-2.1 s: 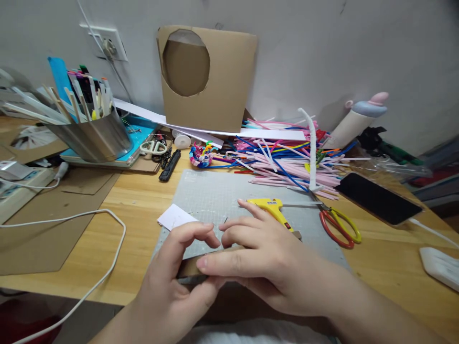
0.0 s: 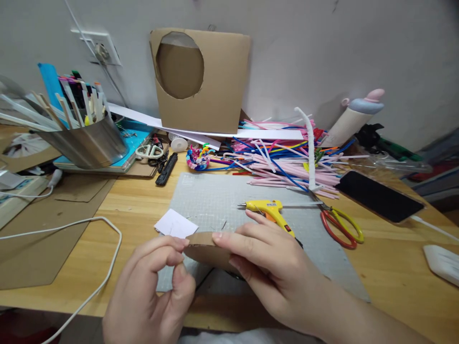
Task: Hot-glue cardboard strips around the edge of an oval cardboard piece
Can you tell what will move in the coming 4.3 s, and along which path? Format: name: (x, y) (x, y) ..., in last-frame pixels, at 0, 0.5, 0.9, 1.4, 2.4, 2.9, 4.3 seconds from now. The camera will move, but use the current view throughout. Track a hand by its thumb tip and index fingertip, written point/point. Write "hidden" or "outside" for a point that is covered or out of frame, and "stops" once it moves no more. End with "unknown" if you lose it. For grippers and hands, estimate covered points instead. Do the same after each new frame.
left hand: (177, 266)/(182, 262) (152, 222)/(156, 233) (171, 231)/(173, 217) (187, 252)/(195, 247) (180, 253)/(185, 257) (180, 257)/(179, 256) (196, 249)/(198, 247)
right hand: (239, 254)/(210, 245) (239, 253)/(211, 244) (240, 260)/(206, 251) (242, 266)/(206, 258) (241, 260)/(207, 251) stops

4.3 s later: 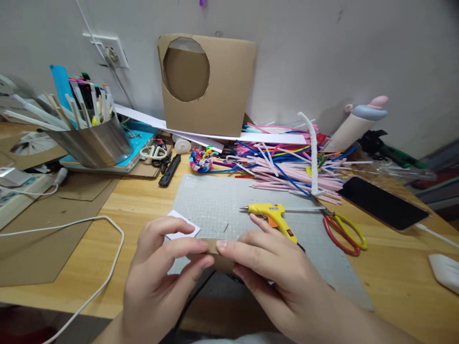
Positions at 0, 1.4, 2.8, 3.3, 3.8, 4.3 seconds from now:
oval cardboard piece with attached strip: (217, 256) (214, 262) (210, 262) (211, 262) (212, 267) (212, 267)
left hand: (200, 252)/(203, 250) (199, 265)/(195, 281) (209, 273)/(206, 247) (214, 266)/(215, 250) (206, 250)/(199, 258) (208, 247)/(190, 261)
right hand: (244, 264)/(216, 254) (245, 271)/(209, 266) (246, 270)/(212, 264) (247, 274)/(213, 269) (245, 274)/(209, 272) (245, 275)/(211, 273)

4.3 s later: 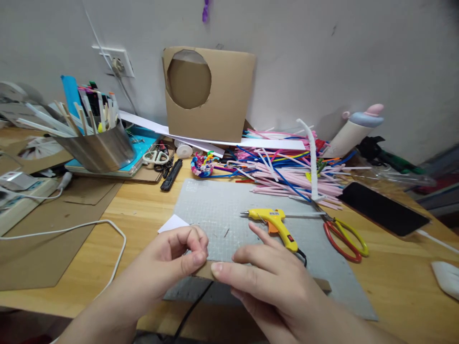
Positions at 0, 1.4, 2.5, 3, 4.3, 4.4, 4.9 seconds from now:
oval cardboard piece with attached strip: (213, 271) (222, 298) (222, 297) (219, 280) (219, 263) stops
left hand: (210, 251)/(192, 265) (203, 333)/(198, 301) (197, 287)/(191, 300) (175, 249)/(173, 223) (188, 252)/(192, 262) (179, 250)/(184, 263) (194, 259)/(199, 262)
right hand: (246, 280)/(212, 277) (233, 319)/(206, 324) (232, 314)/(205, 322) (245, 288)/(218, 283) (249, 272)/(221, 263) stops

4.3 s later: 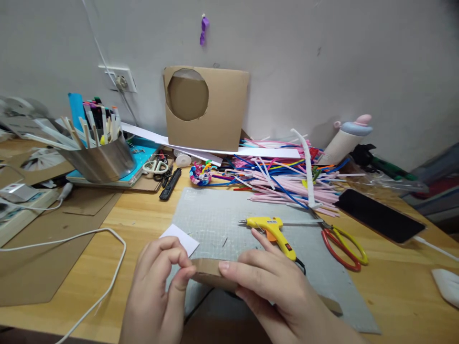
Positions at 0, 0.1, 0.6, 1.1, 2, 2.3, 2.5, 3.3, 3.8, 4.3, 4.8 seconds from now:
oval cardboard piece with attached strip: (216, 274) (216, 273) (217, 273) (217, 274) (217, 276) (216, 275) (216, 276) (219, 278) (219, 279) (226, 292) (240, 295)
left hand: (185, 263)/(190, 273) (177, 261)/(181, 274) (192, 270)/(197, 273) (199, 272)/(208, 281) (231, 284)/(234, 272) (233, 284)/(227, 275) (238, 290)/(222, 276) (241, 287)/(213, 279) (239, 285)/(213, 277) (232, 304)/(209, 285) (233, 325)/(233, 281)
right hand: (246, 283)/(217, 274) (248, 283)/(220, 272) (248, 283)/(219, 272) (243, 284)/(217, 275) (231, 328)/(220, 275) (235, 339)/(220, 273) (235, 334)/(219, 273) (237, 317)/(220, 275) (237, 309)/(218, 275) (259, 304)/(248, 258) (270, 290)/(246, 258)

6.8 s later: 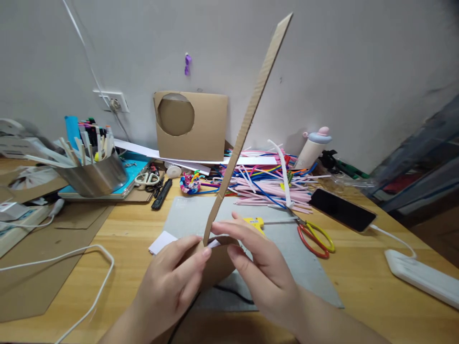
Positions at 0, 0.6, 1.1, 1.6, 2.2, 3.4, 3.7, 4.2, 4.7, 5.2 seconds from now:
oval cardboard piece with attached strip: (213, 260) (215, 260) (214, 257) (208, 253) stops
yellow hot glue gun: (255, 225) (255, 225) (253, 227) (294, 218) (269, 259) (264, 260) (264, 259) (265, 259) (269, 258) (273, 257)
right hand: (230, 248)/(210, 228) (233, 261)/(217, 234) (256, 232)/(256, 225) (300, 226)/(281, 228) (262, 262)/(252, 284) (256, 260)/(254, 285) (255, 260)/(255, 288) (254, 259)/(258, 288) (258, 259)/(262, 287) (263, 256)/(266, 286)

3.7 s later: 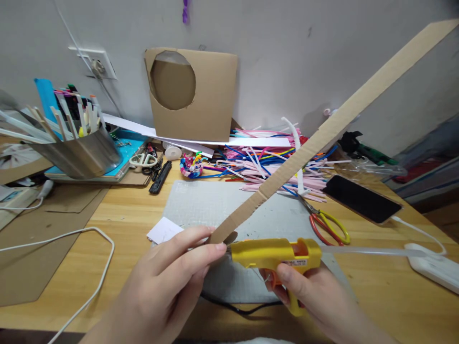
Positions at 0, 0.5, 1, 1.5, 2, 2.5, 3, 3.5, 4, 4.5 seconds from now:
oval cardboard piece with attached strip: (210, 247) (211, 247) (211, 247) (211, 248) (211, 247) (211, 246) (211, 246) (212, 246) (213, 249) (208, 256)
yellow hot glue gun: (282, 259) (283, 258) (288, 257) (292, 255) (295, 254) (296, 253) (296, 252) (298, 251) (297, 252) (306, 248)
left hand: (191, 266)/(220, 252) (192, 264)/(219, 251) (190, 264)/(219, 252) (192, 265)/(219, 251) (190, 264)/(219, 250) (189, 261)/(218, 249) (188, 262)/(218, 250) (188, 260)/(217, 248) (186, 264)/(215, 253) (173, 260)/(201, 253)
right hand: (272, 262)/(269, 289) (272, 261)/(272, 289) (277, 260)/(277, 288) (281, 255)/(280, 286) (284, 254)/(280, 282) (283, 252)/(284, 283) (286, 251)/(288, 281) (286, 249)/(289, 278) (284, 251)/(288, 277) (287, 249)/(283, 264)

